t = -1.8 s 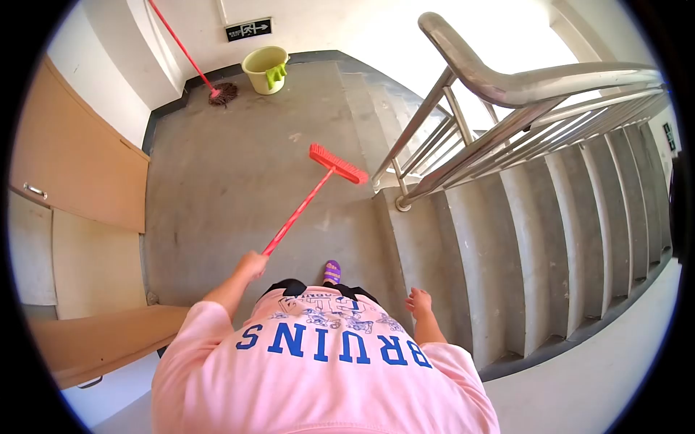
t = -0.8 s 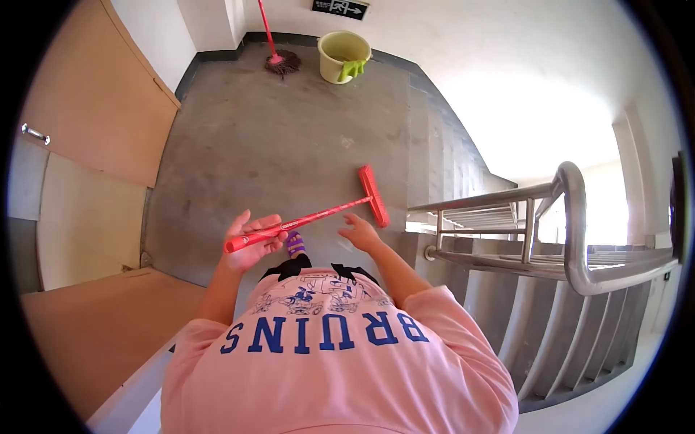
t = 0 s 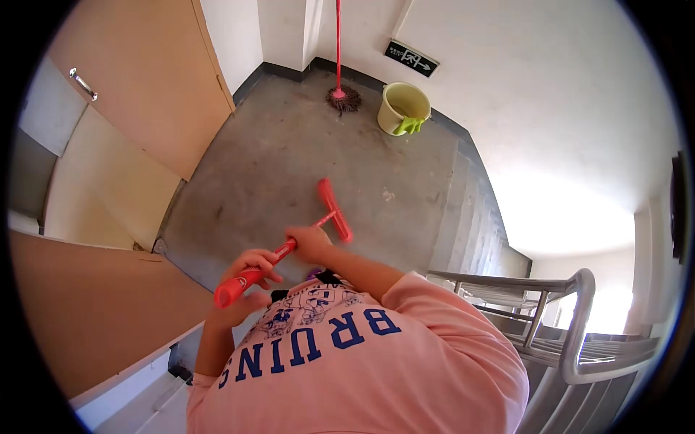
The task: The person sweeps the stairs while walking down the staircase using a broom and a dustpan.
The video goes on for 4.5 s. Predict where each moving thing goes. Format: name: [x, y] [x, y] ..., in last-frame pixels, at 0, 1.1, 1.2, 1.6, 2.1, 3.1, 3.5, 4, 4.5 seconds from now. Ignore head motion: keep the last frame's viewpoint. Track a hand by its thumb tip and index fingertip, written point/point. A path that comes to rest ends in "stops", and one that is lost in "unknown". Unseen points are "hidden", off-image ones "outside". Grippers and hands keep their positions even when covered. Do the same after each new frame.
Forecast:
red broom: [323, 221] [403, 181] [389, 174] [288, 189] [202, 285] [175, 162] [159, 208] [132, 233] [132, 223]
left hand: [271, 297]/[269, 268] [364, 176]/[359, 175] [348, 176]/[343, 174] [264, 246]/[257, 241] [207, 358]/[199, 356] [164, 205]/[161, 205] [144, 255]/[144, 254] [110, 258]/[117, 265] [133, 251]/[136, 252]
right hand: [290, 246]/[291, 241] [369, 209]/[369, 204] [359, 206]/[356, 201] [290, 225]/[281, 218] [235, 309]/[228, 309] [200, 195]/[196, 192] [197, 242]/[195, 243] [180, 265]/[179, 268] [165, 241]/[156, 243]

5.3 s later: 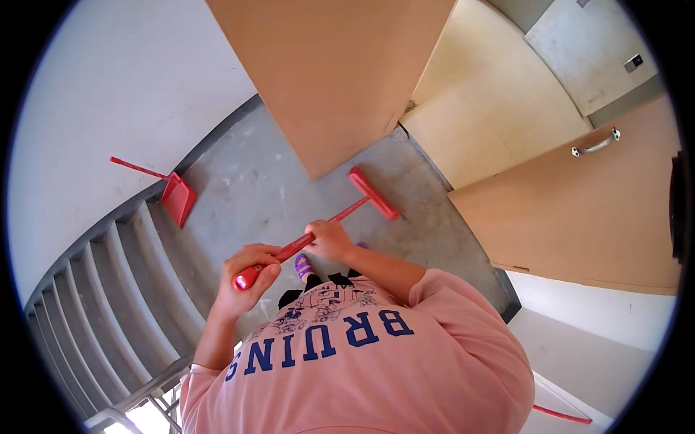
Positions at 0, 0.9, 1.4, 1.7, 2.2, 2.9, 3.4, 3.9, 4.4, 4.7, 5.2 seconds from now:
red broom: [340, 216] [372, 187] [335, 217] [288, 238] [212, 265] [268, 279] [196, 271] [131, 278] [112, 219] [154, 135] [196, 117]
left hand: [280, 269]/[277, 264] [329, 251]/[329, 236] [288, 287]/[286, 270] [227, 306]/[226, 295] [174, 341]/[167, 327] [196, 314]/[197, 315] [141, 306]/[144, 307] [94, 309]/[98, 312] [74, 263]/[81, 267] [104, 178]/[108, 181] [143, 147]/[145, 148]
right hand: [305, 245]/[311, 237] [354, 210]/[355, 198] [321, 241]/[324, 234] [274, 265]/[277, 259] [224, 287]/[225, 281] [263, 291]/[265, 288] [205, 284]/[207, 279] [147, 295]/[146, 293] [131, 244]/[129, 240] [168, 167]/[165, 164] [202, 150]/[202, 148]

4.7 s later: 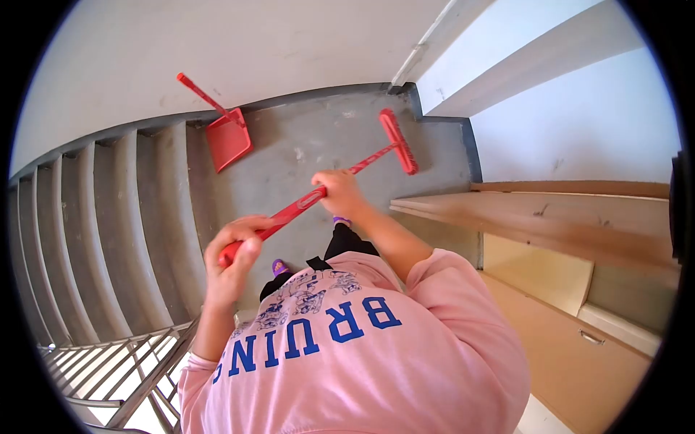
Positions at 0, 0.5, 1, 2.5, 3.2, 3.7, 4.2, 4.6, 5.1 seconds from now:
red broom: [356, 168] [398, 157] [341, 153] [439, 147] [285, 186] [284, 152] [366, 87] [334, 92] [254, 142]
left hand: [257, 242]/[258, 243] [334, 184]/[335, 185] [256, 179]/[248, 184] [400, 171]/[401, 159] [201, 241]/[202, 230] [189, 220]/[186, 207] [299, 100]/[300, 95] [262, 113]/[261, 109] [193, 209]/[191, 205]
right hand: [320, 192]/[318, 185] [360, 177]/[360, 173] [298, 175]/[297, 174] [405, 169]/[408, 158] [257, 211]/[256, 200] [260, 189]/[260, 183] [340, 114]/[341, 112] [311, 127]/[311, 124] [252, 180]/[247, 174]

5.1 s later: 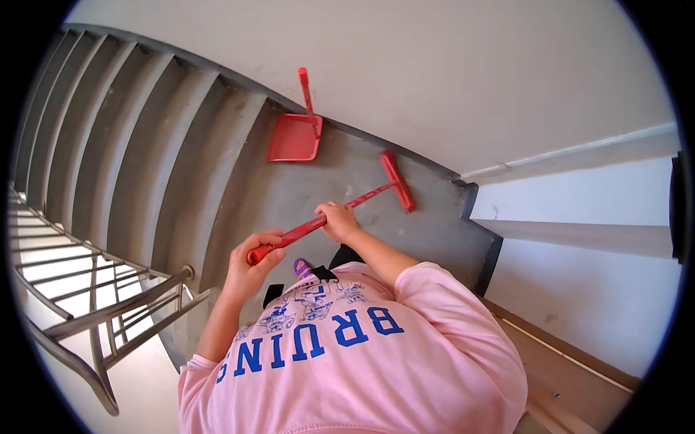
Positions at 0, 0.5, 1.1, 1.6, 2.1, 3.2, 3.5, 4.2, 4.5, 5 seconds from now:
red broom: [353, 204] [276, 269] [361, 295] [369, 308] [264, 345] [228, 315] [221, 289] [204, 222] [216, 200] [252, 181]
red long-handled dustpan: [296, 135] [296, 135] [296, 135] [296, 135] [296, 135] [296, 135] [295, 138] [330, 160] [367, 177] [384, 219]
left hand: [282, 252]/[279, 243] [221, 343]/[216, 335] [287, 370]/[285, 362] [305, 368]/[307, 363] [218, 399]/[217, 395] [200, 379]/[194, 377] [191, 350]/[188, 351] [164, 294]/[158, 296] [175, 251]/[173, 253] [228, 237]/[230, 245]
right hand: [321, 222]/[319, 213] [261, 280]/[257, 273] [322, 303]/[322, 299] [338, 317]/[339, 314] [258, 345]/[255, 341] [274, 136]/[292, 123] [287, 86]/[301, 77] [356, 120]/[362, 119] [410, 179]/[415, 177] [434, 265]/[441, 262]

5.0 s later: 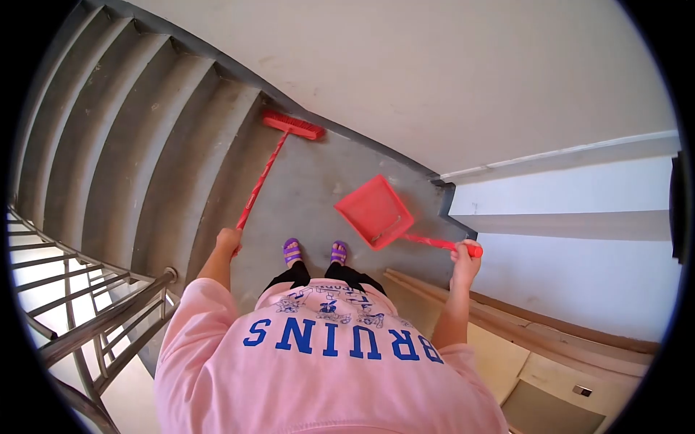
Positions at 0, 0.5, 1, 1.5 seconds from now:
red broom: [266, 170] [266, 237] [275, 270] [356, 211]
red long-handled dustpan: [378, 214] [360, 231] [366, 237] [377, 247]
left hand: [239, 230]/[239, 239] [242, 309]/[242, 321] [246, 349]/[244, 362] [319, 259]/[313, 272]
right hand: [461, 243]/[465, 240] [460, 256]/[464, 252] [452, 268]/[456, 266] [466, 291]/[470, 289]

